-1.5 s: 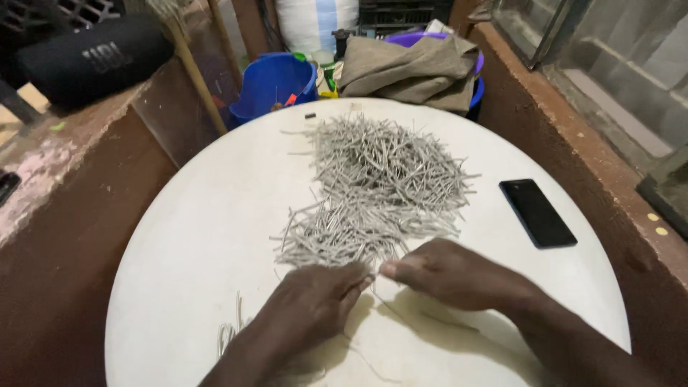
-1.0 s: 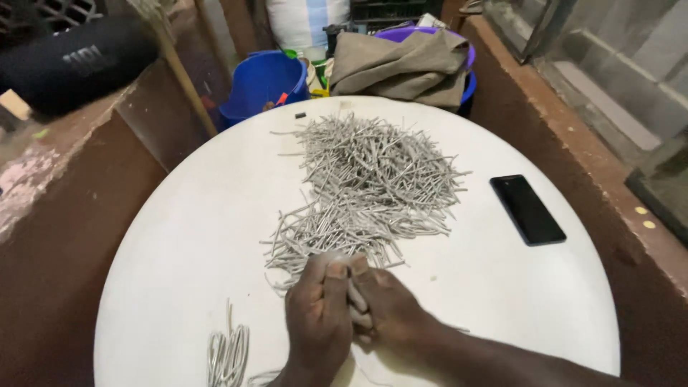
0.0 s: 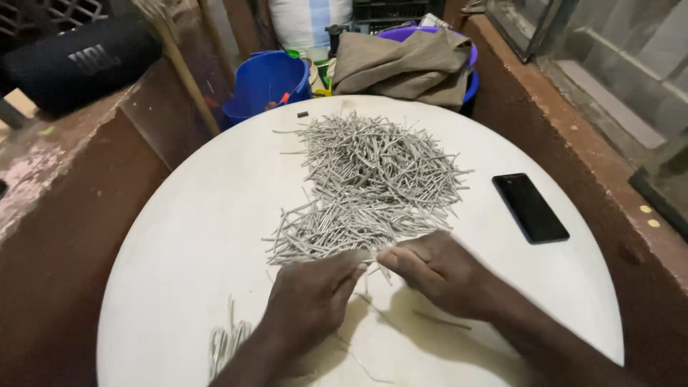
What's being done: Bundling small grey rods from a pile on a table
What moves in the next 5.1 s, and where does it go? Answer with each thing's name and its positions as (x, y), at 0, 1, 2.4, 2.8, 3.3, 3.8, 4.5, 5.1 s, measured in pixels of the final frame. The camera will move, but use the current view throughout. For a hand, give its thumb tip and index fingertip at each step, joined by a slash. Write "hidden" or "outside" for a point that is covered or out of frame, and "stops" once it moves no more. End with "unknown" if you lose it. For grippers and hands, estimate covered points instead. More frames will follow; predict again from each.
folded grey wire bundle: (373, 258) (368, 241) (350, 244) (358, 240) (381, 232) (366, 246) (379, 243) (400, 272)
left hand: (355, 272)/(364, 261) (342, 254)/(339, 236) (337, 254)/(337, 265) (345, 256)/(344, 270) (335, 252)/(346, 261) (338, 258)/(344, 265) (332, 249)/(345, 258) (322, 244)/(337, 258)
right hand: (382, 254)/(413, 278) (370, 242)/(401, 252) (347, 268)/(357, 257) (349, 262)/(359, 265) (375, 246)/(368, 236) (368, 268)/(362, 268) (409, 219)/(374, 241) (389, 232)/(373, 258)

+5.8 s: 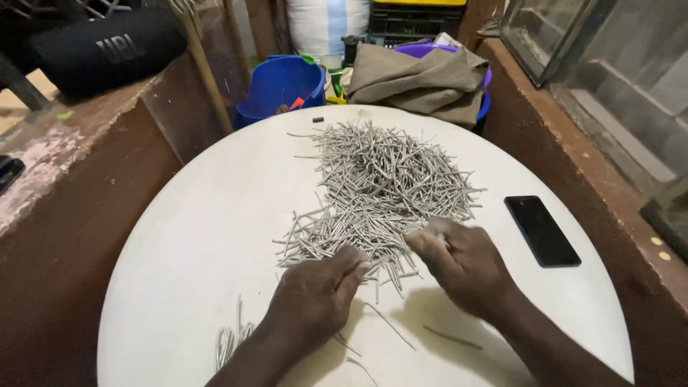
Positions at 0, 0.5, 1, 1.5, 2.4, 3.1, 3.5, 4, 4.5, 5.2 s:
folded grey wire bundle: (435, 239) (419, 243) (423, 238) (422, 249) (406, 245) (384, 252) (388, 270) (393, 246) (374, 277) (359, 290)
left hand: (366, 269)/(360, 273) (357, 262)/(360, 265) (352, 260)/(354, 265) (358, 267)/(357, 267) (365, 251)/(362, 220) (368, 266)/(367, 274) (362, 267)/(362, 268) (358, 261)/(364, 270) (324, 240)/(331, 249) (335, 249)/(340, 249)
right hand: (415, 232)/(433, 261) (409, 237)/(427, 269) (406, 240)/(402, 245) (415, 239)/(432, 266) (390, 257)/(389, 248) (396, 245)/(401, 266) (380, 289)/(408, 284) (414, 228)/(388, 239) (366, 297)/(381, 308) (354, 314)/(366, 318)

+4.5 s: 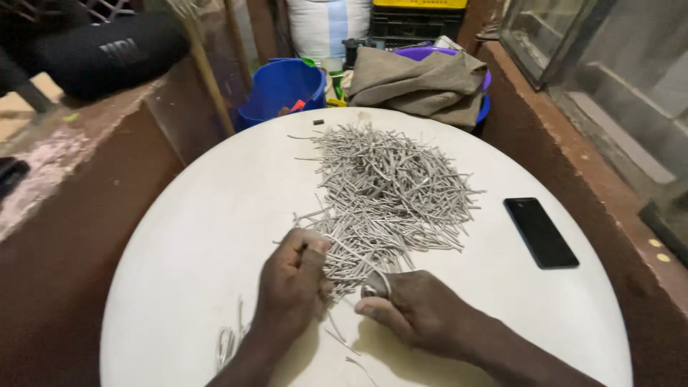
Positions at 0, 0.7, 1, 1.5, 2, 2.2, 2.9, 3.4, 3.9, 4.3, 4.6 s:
folded grey wire bundle: (372, 279) (357, 292) (355, 271) (378, 272) (386, 283) (377, 288) (365, 300) (393, 277) (377, 291) (378, 256) (377, 259)
left hand: (322, 242)/(329, 252) (334, 252)/(338, 251) (333, 252)/(338, 256) (344, 263)/(346, 264) (352, 278)/(349, 286) (353, 261)/(356, 266) (346, 260)/(348, 267) (335, 255)/(334, 243) (350, 278)/(360, 251) (356, 264)/(364, 260) (357, 263)/(359, 275)
right hand: (364, 299)/(379, 310) (352, 315)/(364, 320) (358, 287)/(357, 280) (388, 276)/(418, 298) (391, 293)/(434, 304) (359, 301)/(373, 320) (354, 309)/(357, 338) (372, 302)/(380, 292) (373, 311)/(368, 324) (391, 257)/(389, 276) (384, 266)/(378, 271)

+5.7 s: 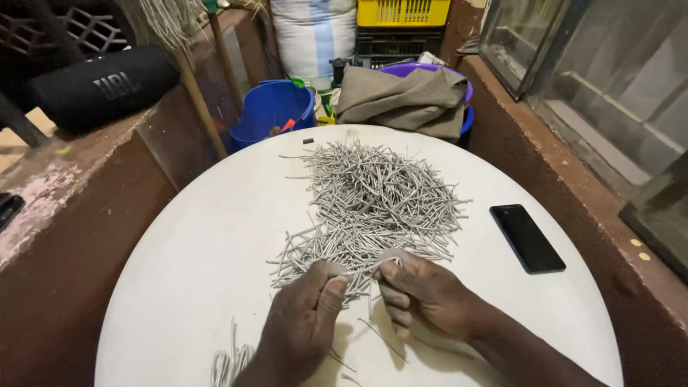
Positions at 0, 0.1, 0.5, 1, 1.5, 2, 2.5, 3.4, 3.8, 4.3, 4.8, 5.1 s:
folded grey wire bundle: (373, 271) (371, 267) (375, 340) (365, 316) (389, 289) (382, 284) (383, 273) (390, 269) (386, 272) (364, 262) (342, 300) (359, 309)
left hand: (342, 282)/(349, 284) (343, 284)/(350, 284) (368, 323)/(367, 322) (364, 334)/(357, 338) (365, 320)/(362, 324) (357, 303)/(368, 311) (366, 288)/(367, 259) (366, 295)/(378, 292) (358, 293)/(363, 305) (321, 267)/(338, 274) (331, 279)/(351, 281) (340, 278)/(361, 273)
right hand: (388, 264)/(386, 280) (393, 256)/(380, 278) (357, 298)/(355, 355) (367, 289)/(387, 317) (392, 267)/(414, 298) (399, 249)/(404, 277) (371, 279)/(370, 280) (401, 258)/(383, 240) (386, 278)/(373, 234) (366, 271)/(356, 279) (339, 332)/(356, 342) (353, 324)/(382, 325)

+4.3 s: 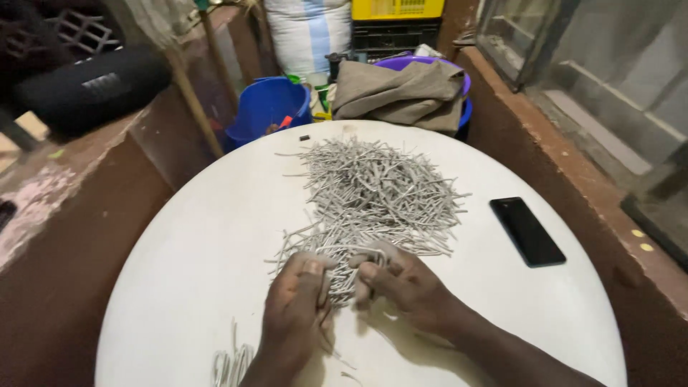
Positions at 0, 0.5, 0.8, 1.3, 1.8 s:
folded grey wire bundle: (360, 258) (338, 297) (355, 306) (354, 310) (383, 289)
left hand: (317, 264)/(334, 271) (326, 276)/(346, 277) (335, 275)/(356, 270) (337, 271)/(352, 272) (348, 286)/(367, 283)
right hand: (361, 267)/(352, 276) (335, 329)/(354, 338) (349, 321)/(379, 321) (355, 309)/(390, 317) (391, 293)/(433, 309)

